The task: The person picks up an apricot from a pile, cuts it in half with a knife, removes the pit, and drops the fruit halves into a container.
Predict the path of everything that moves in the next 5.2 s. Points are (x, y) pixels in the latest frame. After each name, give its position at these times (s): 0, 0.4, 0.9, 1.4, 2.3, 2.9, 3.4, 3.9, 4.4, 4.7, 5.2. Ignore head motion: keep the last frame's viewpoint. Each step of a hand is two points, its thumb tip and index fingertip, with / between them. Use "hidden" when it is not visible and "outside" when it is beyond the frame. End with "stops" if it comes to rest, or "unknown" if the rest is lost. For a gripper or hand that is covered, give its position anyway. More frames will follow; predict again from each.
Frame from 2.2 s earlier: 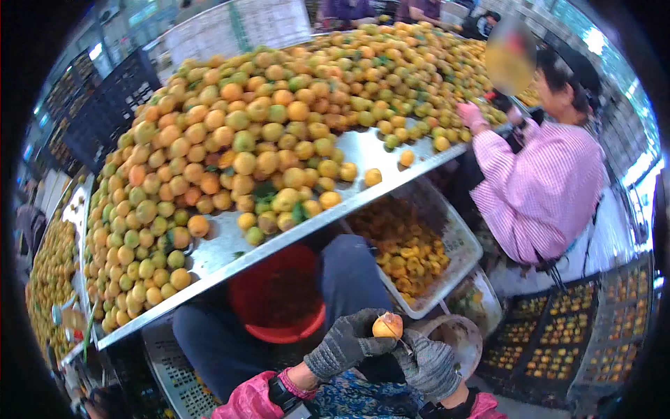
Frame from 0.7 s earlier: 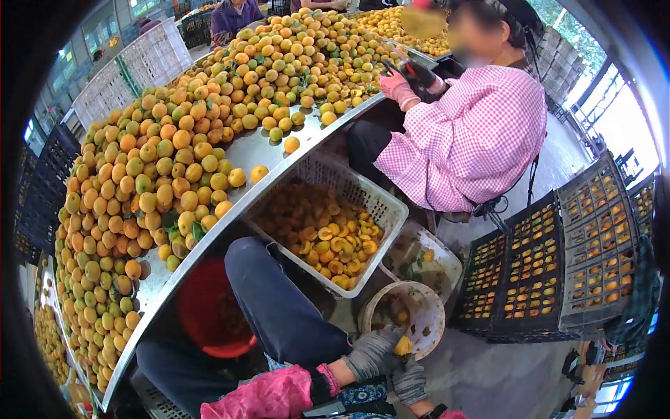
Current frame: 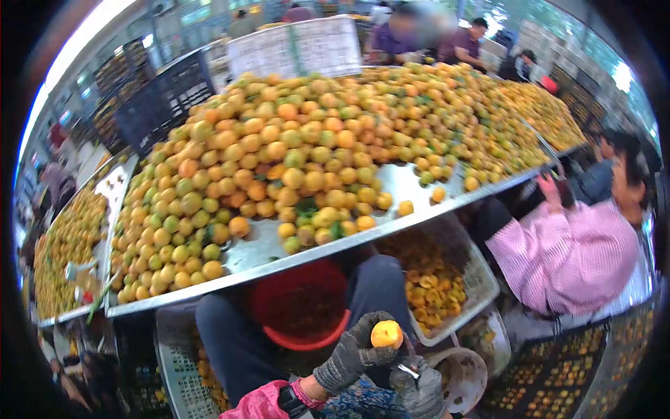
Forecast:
curved knife with red handle: (408, 367) (339, 335) (317, 315) (321, 319) (309, 325) (300, 320) (293, 329) (294, 336) (296, 315) (298, 306) (220, 296)
yellow-orange apricot: (386, 335) (316, 318) (307, 318) (309, 319) (295, 322) (299, 325) (289, 338) (293, 344) (293, 328) (287, 322) (261, 345)
left hand: (397, 353)/(394, 315) (316, 321)/(320, 304) (313, 322)/(312, 306) (317, 324)/(309, 303) (305, 332)/(286, 309) (302, 328)/(285, 311) (274, 323)/(295, 332) (290, 335)/(298, 331) (299, 340)/(286, 321) (276, 326)/(286, 323) (247, 321)/(267, 320)
right hand: (403, 374)/(406, 356) (325, 344)/(333, 323) (311, 340)/(320, 319) (318, 340)/(325, 315) (312, 343)/(317, 314) (307, 343)/(308, 307) (294, 353)/(288, 321) (289, 358)/(288, 327) (280, 335)/(287, 318) (291, 311)/(289, 319) (209, 321)/(218, 306)

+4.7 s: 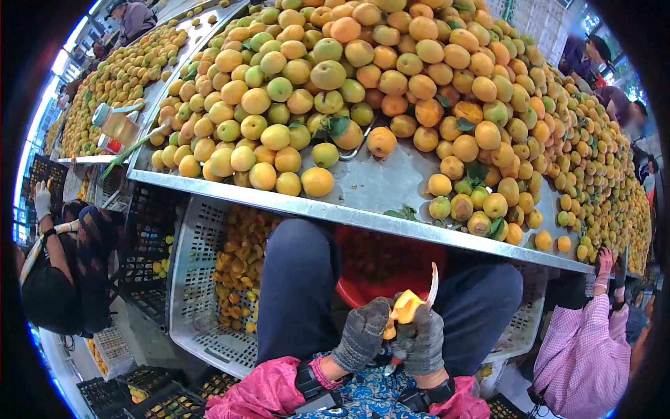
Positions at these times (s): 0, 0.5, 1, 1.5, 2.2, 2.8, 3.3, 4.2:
curved knife with red handle: (427, 301) (375, 287) (402, 266) (407, 238) (459, 227) (415, 273) (441, 283) (387, 320)
yellow-orange apricot: (402, 311) (361, 334) (362, 330) (369, 337) (397, 319) (395, 282) (376, 287) (363, 311)
left hand: (389, 315)/(394, 307) (356, 293)/(387, 308) (354, 301)/(377, 315) (366, 309)/(389, 330) (398, 319)/(398, 290) (387, 265)/(398, 260) (358, 249)/(393, 268) (350, 286)/(376, 289)
right hand: (421, 307)/(400, 303) (336, 322)/(346, 282) (364, 281)/(357, 257) (408, 253)/(370, 255) (453, 230)/(429, 234) (388, 291)/(401, 266) (405, 302)/(407, 289) (361, 318)/(372, 305)

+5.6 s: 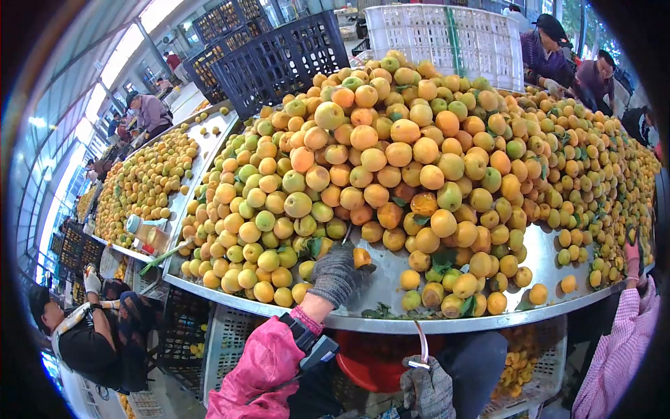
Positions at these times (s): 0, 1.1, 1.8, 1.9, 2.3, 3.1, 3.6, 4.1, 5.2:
curved knife with red handle: (422, 351) hidden (390, 388) (390, 392) hidden hidden (383, 371) (317, 343) (409, 325)
blemished orange apricot: (361, 258) (381, 378) (364, 385) (366, 387) (381, 372) (368, 383) (347, 396) (332, 404) (350, 358)
left hand: (366, 272)/(351, 248) (388, 388)/(384, 357) (366, 400)/(373, 364) (365, 402)/(375, 372) (369, 387)/(387, 359) (374, 396)/(369, 372) (354, 405)/(363, 380) (331, 395)/(342, 381) (344, 343)/(361, 336)
right hand: (417, 369)/(407, 361) (388, 389)/(384, 377) (390, 402)/(389, 381) (387, 403)/(385, 381) (385, 387)/(396, 358) (375, 401)/(380, 368) (378, 385)/(382, 364) (302, 359)/(302, 348) (387, 335)/(381, 335)

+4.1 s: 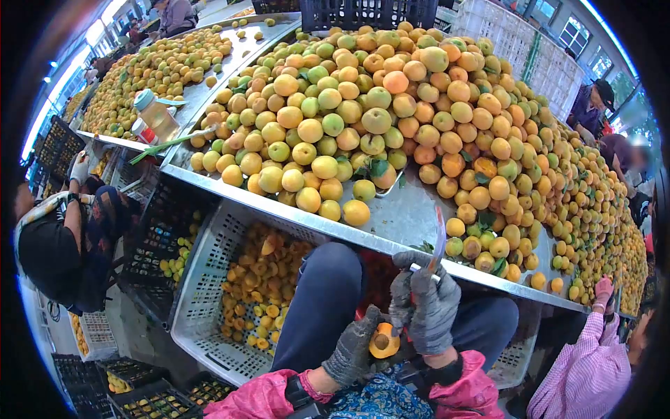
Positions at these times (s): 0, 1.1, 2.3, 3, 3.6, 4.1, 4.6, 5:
curved knife with red handle: (435, 255) (484, 260) (450, 291) (420, 299) (460, 280) (437, 280) (435, 328) (447, 297)
blemished orange apricot: (383, 341) (428, 284) (426, 296) hidden hidden hidden hidden hidden
round yellow apricot: (356, 213) (356, 213) (356, 213) (357, 214) (408, 232) (437, 293) (414, 322) (435, 294)
left hand: (384, 330)/(388, 317) (431, 266)/(430, 266) (441, 304)/(434, 277) (364, 209)/(363, 194) (433, 229)/(425, 220) (460, 303)/(450, 278) (433, 341)/(438, 307) (440, 304)/(455, 259)
right hand: (422, 271)/(400, 262) (468, 265)/(453, 267) (422, 307)/(425, 300) (417, 317)/(425, 305) (456, 298)/(446, 294) (431, 318)/(432, 301) (438, 345)/(435, 328) (441, 319)/(451, 287)

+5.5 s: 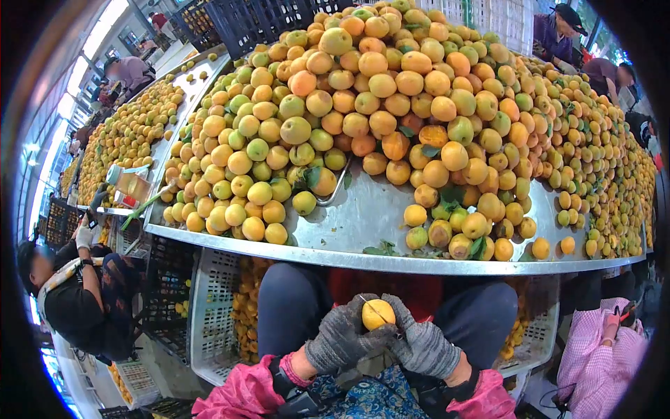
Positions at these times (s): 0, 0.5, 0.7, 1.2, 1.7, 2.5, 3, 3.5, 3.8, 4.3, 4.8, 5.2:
curved knife with red handle: (379, 312) (395, 295) (338, 309) (343, 287) (390, 237) (364, 299) (359, 305) (405, 290) (461, 265) (423, 282) (411, 300) (408, 337)
round yellow apricot: (378, 315) (353, 324) (335, 332) (330, 358) (366, 345) (343, 340) (328, 337) hidden hidden hidden hidden hidden
small yellow apricot: (415, 215) (415, 215) (415, 215) (415, 215) (415, 215) (415, 215) (415, 215) (415, 215) (419, 214) (408, 264) (397, 316) (382, 332)
left hand: (390, 329)/(378, 301) (364, 331)/(372, 304) (337, 336)/(355, 318) (342, 352)/(351, 332) (366, 322)/(380, 317) (348, 294)/(363, 286) (331, 326)/(344, 317) (313, 242)/(304, 218) (426, 220)/(414, 204) (409, 267)/(419, 256) (404, 334)/(404, 300) (379, 352)/(393, 321)
right hand: (387, 339)/(391, 297) (391, 314)/(388, 292) (326, 322)/(330, 274) (329, 317)/(310, 302) (395, 245)/(370, 265) (353, 317)/(358, 295) (353, 327)/(360, 309) (391, 317)/(391, 299) (458, 284)/(441, 275) (417, 302)/(412, 293) (399, 335)/(400, 310) (405, 353)/(405, 335)

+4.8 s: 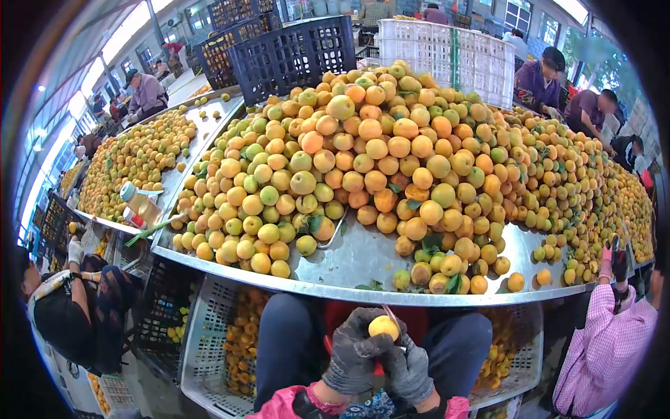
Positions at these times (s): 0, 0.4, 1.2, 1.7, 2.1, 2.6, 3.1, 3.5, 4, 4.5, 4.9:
curved knife with red handle: (395, 322) (393, 355) (377, 337) (366, 369) (369, 379) (374, 348) (366, 341) (346, 364) (320, 384) (377, 348) (423, 312)
small yellow apricot: (383, 329) (371, 349) (376, 338) (359, 356) (354, 363) (362, 370) (350, 346) (335, 375) (279, 353) hidden hidden
left hand: (388, 339)/(388, 317) (368, 364)/(380, 338) (383, 351)/(375, 328) (358, 338)/(372, 344) (351, 341)/(371, 355) (364, 351)/(377, 356) (357, 344)/(365, 344) (341, 350)/(350, 352) (262, 330)/(287, 339) (272, 286)/(266, 267) (415, 255)/(400, 237)
right hand: (385, 350)/(386, 330) (390, 368)/(391, 354) (384, 355)/(387, 321) (361, 376)/(362, 341) (365, 389)/(362, 355) (368, 369)/(371, 350) (356, 364)/(361, 346) (343, 369)/(341, 348) (315, 388)/(314, 367) (371, 357)/(376, 347) (414, 325)/(415, 313)

